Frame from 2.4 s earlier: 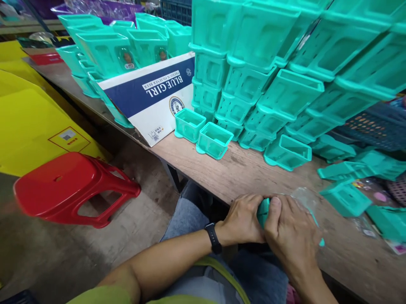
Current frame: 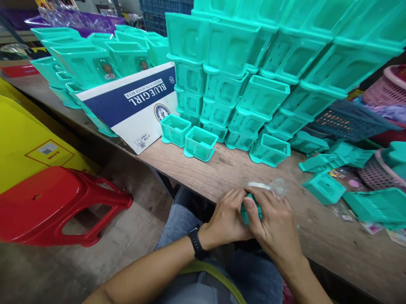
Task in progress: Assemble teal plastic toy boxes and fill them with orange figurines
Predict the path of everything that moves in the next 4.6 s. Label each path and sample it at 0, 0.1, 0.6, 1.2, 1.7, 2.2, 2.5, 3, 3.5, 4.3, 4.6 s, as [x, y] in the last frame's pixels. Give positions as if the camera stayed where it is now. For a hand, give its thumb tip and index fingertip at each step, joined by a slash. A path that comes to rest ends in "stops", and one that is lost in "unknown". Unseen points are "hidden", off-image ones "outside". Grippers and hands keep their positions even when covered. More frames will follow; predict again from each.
teal plastic toy box: [251, 210] [249, 209] [248, 208] [262, 204] [276, 214] [276, 221] [274, 219] [280, 222] [275, 223] [275, 223] [282, 228]
left hand: [260, 220]/[256, 202] [259, 224]/[255, 199] [255, 217]/[252, 208] [267, 226]/[244, 195] [267, 239]/[245, 190] [274, 242]/[279, 207] [276, 239]/[280, 205] [284, 253]/[273, 194] [277, 240]/[272, 217] [272, 237]/[284, 217] [273, 251]/[283, 207]
right hand: [247, 199]/[245, 189] [246, 197]/[242, 190] [245, 194]/[245, 199] [311, 192]/[279, 189] [338, 204]/[295, 186] [304, 210]/[268, 191] [303, 202]/[266, 196] [319, 212]/[280, 193] [298, 214]/[269, 200] [292, 213]/[268, 202] [311, 219]/[282, 203]

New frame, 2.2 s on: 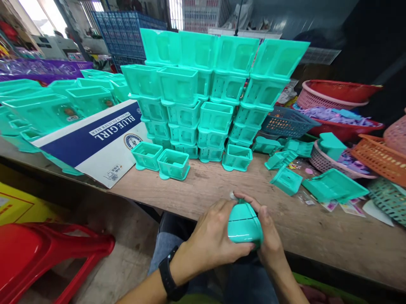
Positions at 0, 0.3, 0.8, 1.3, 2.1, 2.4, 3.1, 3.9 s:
teal plastic toy box: [245, 225] [243, 223] [248, 224] [244, 226] [242, 226] [250, 229] [246, 211] [237, 216]
left hand: [249, 245]/[246, 210] [249, 242]/[246, 207] [258, 254]/[239, 199] [249, 242]/[241, 221] [244, 241]/[248, 219] [249, 255]/[247, 209] [251, 236]/[225, 191] [247, 230]/[240, 210]
right hand: [260, 208]/[236, 197] [258, 201]/[235, 202] [272, 206]/[245, 196] [256, 213]/[236, 205] [249, 213]/[235, 208] [266, 214]/[247, 205] [274, 202]/[262, 196] [235, 204]/[230, 196]

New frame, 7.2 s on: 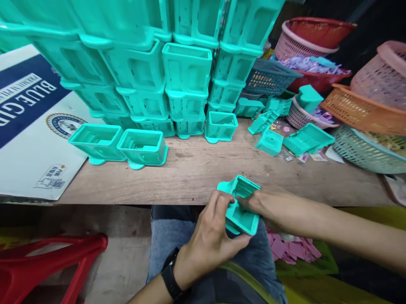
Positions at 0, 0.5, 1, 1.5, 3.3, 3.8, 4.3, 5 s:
teal plastic toy box: [240, 205] [238, 198] [237, 197] [237, 201] [84, 129] [77, 120] [83, 121] [83, 121]
teal toy box half with round tab: [270, 142] [270, 142] [270, 142] [270, 142] [270, 142] [270, 142] [270, 142] [278, 172]
left hand: [244, 230]/[240, 204] [240, 224]/[220, 179] [237, 212]/[224, 186] [231, 218]/[217, 180] [93, 141]/[73, 142] [102, 129]/[98, 145] unknown

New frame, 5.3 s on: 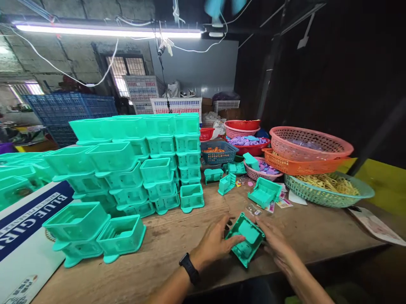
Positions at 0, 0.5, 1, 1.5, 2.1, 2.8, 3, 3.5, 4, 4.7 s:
teal toy box half with round tab: [246, 239] [226, 234] [199, 233] [200, 228] [224, 196] stops
teal toy box half with round tab: [227, 183] [227, 183] [220, 193] [225, 224] [227, 238] [209, 246] [194, 251] [194, 254] [194, 256] [188, 275]
teal ribbed toy box half: [262, 195] [262, 195] [262, 195] [262, 195] [262, 195] [246, 225] [238, 231] [238, 240] [215, 257] [217, 272]
left hand: [238, 233]/[236, 221] [219, 223]/[217, 235] [190, 225]/[190, 237] [192, 224]/[190, 233] [220, 195]/[217, 193] [223, 272]/[202, 216] [209, 280]/[187, 222] [216, 251]/[212, 226] [209, 290]/[184, 227] outside/[185, 243]
right hand: [252, 214]/[244, 223] [232, 195]/[232, 196] [214, 198]/[217, 200] [233, 236]/[232, 236] [245, 231]/[243, 230] [242, 240]/[244, 240] [229, 256]/[229, 251] [229, 258]/[223, 253] [221, 285]/[217, 254] outside/[203, 241]

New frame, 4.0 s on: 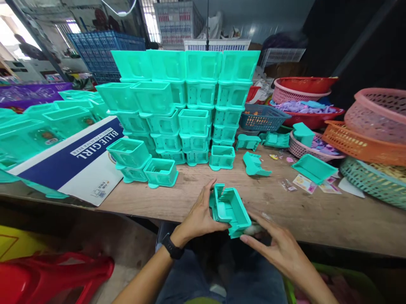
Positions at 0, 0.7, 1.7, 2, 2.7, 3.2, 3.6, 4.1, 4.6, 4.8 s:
teal toy box half with round tab: [220, 204] [214, 215] [213, 214] [212, 214] [213, 216] [207, 213] [205, 213] [208, 209] [217, 208] [217, 206]
teal ribbed toy box half: [237, 211] [237, 221] [230, 215] [230, 216] [231, 217] [222, 217] [220, 218] [222, 219] [225, 222] [226, 219]
left hand: [232, 231]/[214, 180] [223, 243]/[214, 193] [226, 238]/[212, 191] [227, 240]/[211, 192] [229, 241]/[212, 191] [233, 250]/[210, 196] [230, 235]/[205, 201] [217, 237]/[210, 196] [224, 233]/[210, 199] [223, 233]/[209, 198]
right hand: [244, 231]/[242, 209] [230, 245]/[229, 196] [223, 248]/[232, 191] [222, 248]/[234, 191] [226, 242]/[236, 191] [217, 235]/[230, 194] [222, 232]/[231, 194] [235, 206]/[222, 194] [235, 186]/[214, 195] [235, 184]/[218, 195]

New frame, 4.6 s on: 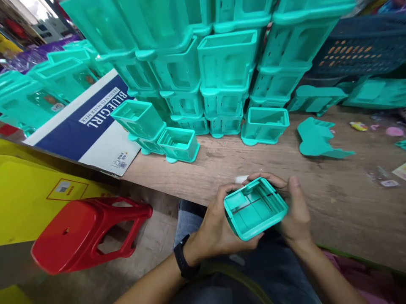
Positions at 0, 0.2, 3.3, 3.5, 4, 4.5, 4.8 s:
teal toy box half with round tab: [251, 198] [251, 196] [251, 192] [249, 192] [238, 197] [248, 201] [255, 191]
teal ribbed toy box half: [261, 218] [261, 214] [260, 217] [257, 215] [248, 218] [253, 234] [263, 217]
left hand: [259, 233]/[242, 188] [258, 232]/[241, 187] [243, 220]/[237, 195] [244, 220]/[237, 195] [247, 226]/[237, 188] [240, 253]/[232, 180] [257, 239]/[238, 184]

